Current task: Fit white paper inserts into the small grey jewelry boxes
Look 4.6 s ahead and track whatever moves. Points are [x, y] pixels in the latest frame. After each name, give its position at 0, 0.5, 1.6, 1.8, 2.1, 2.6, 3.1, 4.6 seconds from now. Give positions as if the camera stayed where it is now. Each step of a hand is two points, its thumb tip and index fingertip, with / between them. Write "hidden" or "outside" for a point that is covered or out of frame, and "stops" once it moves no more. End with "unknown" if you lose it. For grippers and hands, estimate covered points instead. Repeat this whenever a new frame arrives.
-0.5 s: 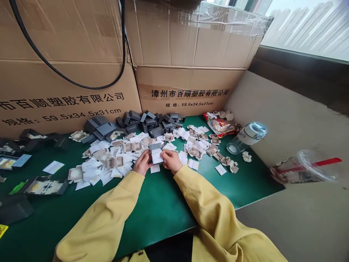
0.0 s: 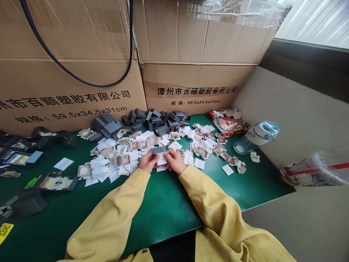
small grey jewelry box: [160, 154] [160, 153] [157, 154] [158, 153] [158, 152] [169, 160] [160, 157] [150, 116]
left hand: [160, 155]/[160, 150] [161, 155]/[161, 153] [160, 155]/[158, 152] [161, 155]/[159, 151] [159, 155]/[158, 151] [167, 167]/[170, 155] [162, 164]/[165, 156] [150, 128]/[153, 129]
right hand: [163, 154]/[165, 157] [163, 154]/[167, 160] [161, 156]/[163, 160] [162, 155]/[166, 160] [162, 156]/[165, 160] [163, 158]/[165, 159] [159, 159]/[160, 156] [160, 157]/[165, 166]

